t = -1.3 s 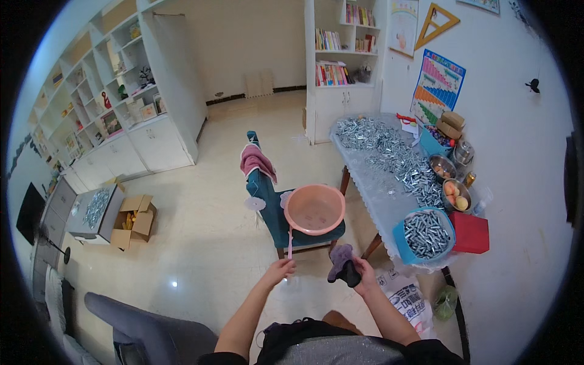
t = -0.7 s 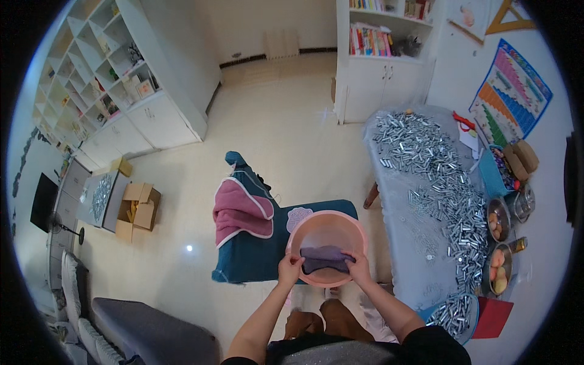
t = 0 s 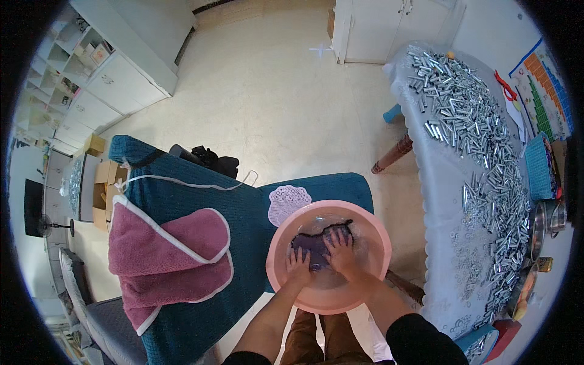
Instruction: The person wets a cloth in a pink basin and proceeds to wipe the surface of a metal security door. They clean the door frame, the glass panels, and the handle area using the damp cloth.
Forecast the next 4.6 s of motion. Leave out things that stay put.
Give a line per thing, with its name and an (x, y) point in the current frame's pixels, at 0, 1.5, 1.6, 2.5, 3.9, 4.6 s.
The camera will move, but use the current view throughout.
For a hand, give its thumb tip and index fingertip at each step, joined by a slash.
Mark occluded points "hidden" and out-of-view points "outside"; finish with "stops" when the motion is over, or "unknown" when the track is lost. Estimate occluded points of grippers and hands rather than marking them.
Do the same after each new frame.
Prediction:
purple and black cloth: (318, 246) (323, 256) (321, 258) (322, 252) (321, 248) (314, 257)
left hand: (316, 272)/(309, 251) (309, 246)/(315, 250) (308, 245)/(318, 250) (300, 249)/(303, 248) (311, 261)/(303, 245) (307, 243)/(320, 245)
right hand: (327, 253)/(327, 235) (329, 247)/(332, 243) (324, 250)/(325, 246) (335, 248)/(339, 240) (341, 252)/(339, 243) (303, 272)/(309, 270)

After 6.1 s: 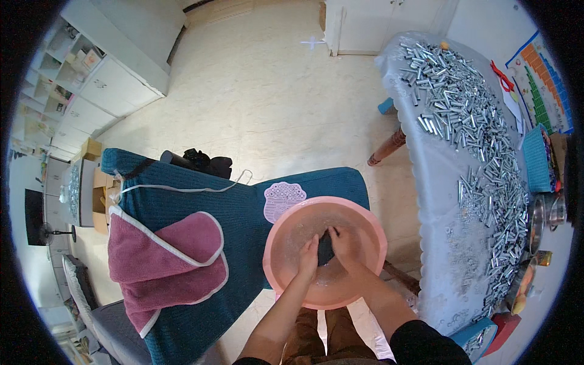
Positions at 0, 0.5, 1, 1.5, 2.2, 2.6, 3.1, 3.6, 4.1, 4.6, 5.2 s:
purple and black cloth: (325, 248) (314, 246) (310, 248) (315, 236) (321, 258) (328, 259) (321, 276) (332, 295) (326, 268) (329, 257) (333, 306)
left hand: (315, 236)/(316, 241) (305, 242)/(295, 238) (307, 238)/(313, 237) (297, 237)/(291, 234) (306, 244)/(314, 245) (313, 247)/(324, 248) (311, 255)/(324, 253) (335, 287)/(341, 274) (342, 285)/(335, 280) (331, 274)/(327, 263) (340, 313)/(344, 298)
right hand: (330, 229)/(333, 229) (332, 242)/(333, 236) (305, 249)/(309, 252) (335, 240)/(340, 232) (319, 253)/(322, 249) (343, 238)/(332, 238) (319, 261)/(315, 257) (315, 283)/(302, 268) (321, 246)/(310, 239) (333, 230)/(325, 230) (337, 315)/(319, 313)

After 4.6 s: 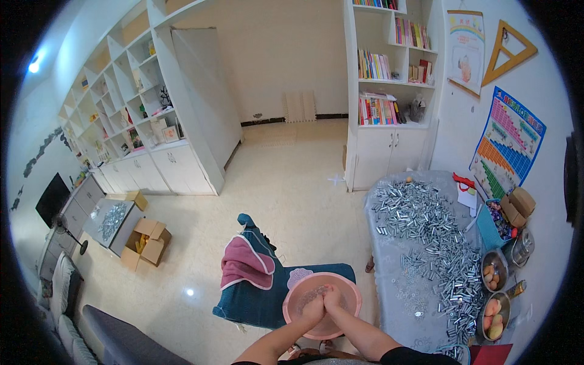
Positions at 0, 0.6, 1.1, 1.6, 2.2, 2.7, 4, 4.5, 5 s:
purple and black cloth: (324, 299) (322, 299) (322, 296) (326, 290) (326, 281) (345, 331) hidden hidden hidden
left hand: (324, 304)/(322, 300) (325, 307)/(328, 303) (321, 300)/(325, 290) (323, 289)/(326, 284) (316, 279)/(315, 275) (338, 341)/(350, 322) unknown
right hand: (328, 286)/(324, 287) (323, 304)/(315, 292) (326, 298)/(325, 296) (326, 295)/(322, 289) (321, 291)/(319, 287) (348, 333)/(349, 329) unknown

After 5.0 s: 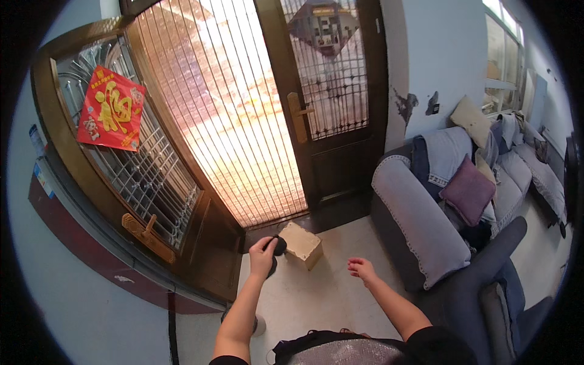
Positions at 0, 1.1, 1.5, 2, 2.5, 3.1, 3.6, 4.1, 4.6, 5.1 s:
purple and black cloth: (275, 251) (306, 167) (316, 163) (337, 157) (337, 162) (333, 153) (328, 146) (326, 121) (335, 85) (304, 35)
left hand: (276, 240)/(276, 239) (300, 153)/(300, 156) (313, 151)/(312, 155) (330, 147)/(328, 150) (335, 147)/(337, 150) (329, 160)/(329, 151) (320, 146)/(320, 146) (301, 107)/(301, 104) (290, 59)/(286, 50) (269, 20)/(261, 11)
right hand: (350, 264)/(349, 260) (350, 179)/(349, 178) (359, 177)/(358, 175) (369, 182)/(368, 182) (349, 161)/(343, 170) (329, 151)/(330, 151) (334, 138)/(332, 143) (336, 119)/(334, 121) (328, 91)/(331, 87) (305, 45)/(294, 37)

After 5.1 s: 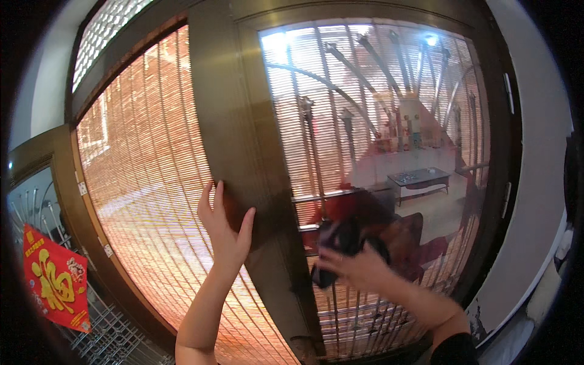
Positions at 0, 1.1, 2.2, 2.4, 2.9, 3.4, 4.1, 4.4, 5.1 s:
purple and black cloth: (347, 247) (241, 43) (266, 231) (232, 83) (212, 14) outside (472, 25) (432, 0) (501, 116)
left hand: (249, 211)/(221, 184) (203, 175)/(228, 172) (181, 163)/(202, 161) (189, 147)/(202, 140) (234, 130)/(197, 109) (235, 128)/(200, 108) (204, 93)/(188, 98) (196, 98)/(181, 105) (195, 98)/(179, 103)
right hand: (344, 275)/(320, 258) (232, 82)/(217, 60) (264, 243)/(237, 238) (232, 109)/(208, 102) (201, 30)/(199, 22) outside (454, 18)/(453, 11) (423, 3)/outside (492, 122)/(498, 109)

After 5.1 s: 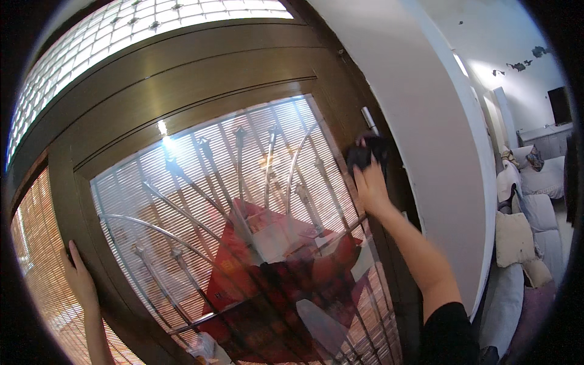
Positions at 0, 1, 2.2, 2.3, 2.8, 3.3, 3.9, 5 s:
purple and black cloth: (368, 156) (395, 231) (318, 253) (385, 223) (267, 356) (259, 246) (347, 162) (140, 307)
left hand: (71, 244)/(64, 244) (72, 244)/(63, 241) (71, 246)/(65, 243) (71, 245)/(65, 242) (76, 250)/(73, 247) (94, 295)/(98, 296) (100, 295)/(105, 300) (92, 315)/(105, 312)
right hand: (357, 169)/(362, 149) (383, 237)/(388, 219) (326, 271)/(312, 249) (368, 241)/(369, 220) outside/(257, 351) (255, 276)/(248, 258) (308, 170)/(314, 152) (155, 338)/(129, 323)

